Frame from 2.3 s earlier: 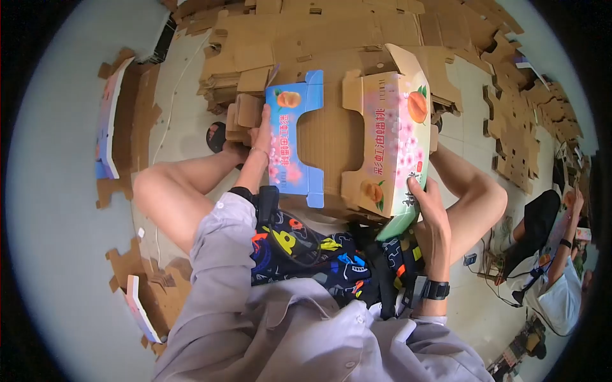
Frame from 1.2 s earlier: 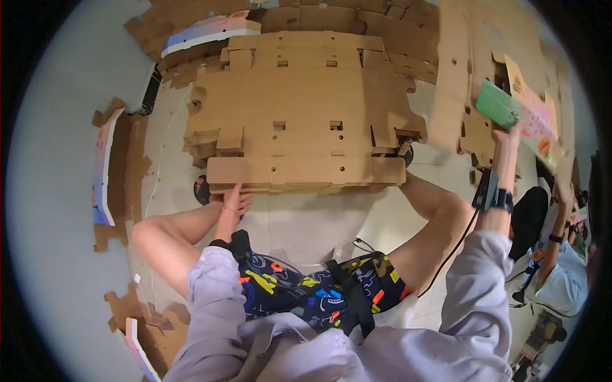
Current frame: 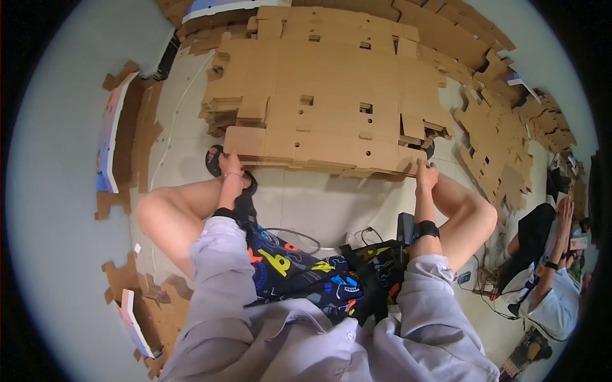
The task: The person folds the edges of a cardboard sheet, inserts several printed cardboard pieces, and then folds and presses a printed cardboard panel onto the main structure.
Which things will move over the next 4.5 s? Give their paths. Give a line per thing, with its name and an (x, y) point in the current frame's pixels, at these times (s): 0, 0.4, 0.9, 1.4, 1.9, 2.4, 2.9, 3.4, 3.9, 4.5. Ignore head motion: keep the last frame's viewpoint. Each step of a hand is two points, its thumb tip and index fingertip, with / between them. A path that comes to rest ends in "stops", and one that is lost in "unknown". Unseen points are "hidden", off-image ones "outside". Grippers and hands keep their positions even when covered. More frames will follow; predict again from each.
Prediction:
die-cut cardboard box sheet with blue and pink print: (336, 74) (340, 78) (347, 77) (348, 79) (351, 84) (349, 104) (349, 95) (343, 102) (343, 105) (339, 108)
left hand: (235, 147)/(230, 152) (250, 141)/(235, 133) (275, 151)/(271, 125) (262, 156)/(248, 141) (283, 154)/(284, 137) (303, 163)/(297, 150) (307, 156)/(300, 136) (306, 147)/(299, 127) (333, 162)/(325, 146) (330, 136)/(312, 144)
right hand: (418, 159)/(431, 163) (411, 144)/(418, 141) (361, 173)/(378, 140) (372, 170)/(375, 145) (386, 166)/(383, 149) (373, 153)/(384, 159) (378, 143)/(384, 144) (355, 162)/(363, 143) (349, 173)/(351, 146) (339, 156)/(363, 152)

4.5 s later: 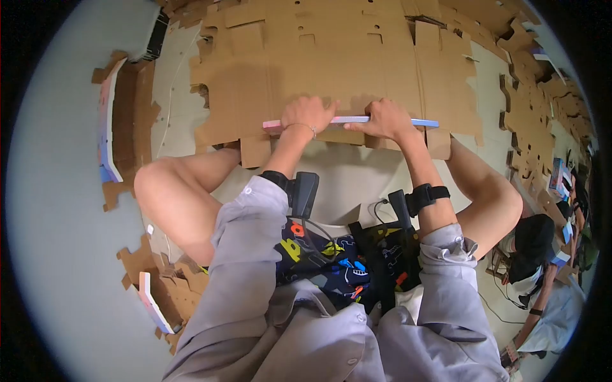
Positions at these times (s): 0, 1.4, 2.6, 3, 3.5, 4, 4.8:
die-cut cardboard box sheet with blue and pink print: (342, 76) (339, 73) (337, 70) (320, 74) (295, 96) (301, 68) (378, 77)
left hand: (336, 104)/(316, 113) (323, 83)/(315, 88) (316, 124)/(312, 110) (261, 115)/(261, 97) (263, 144)/(268, 128) (245, 140)/(249, 96) (238, 111)/(230, 117)
right hand: (348, 128)/(376, 122) (358, 82)/(370, 86) (411, 123)/(416, 114) (486, 153)/(459, 160) (449, 112)/(428, 101) (463, 70)/(462, 63) (494, 97)/(500, 86)

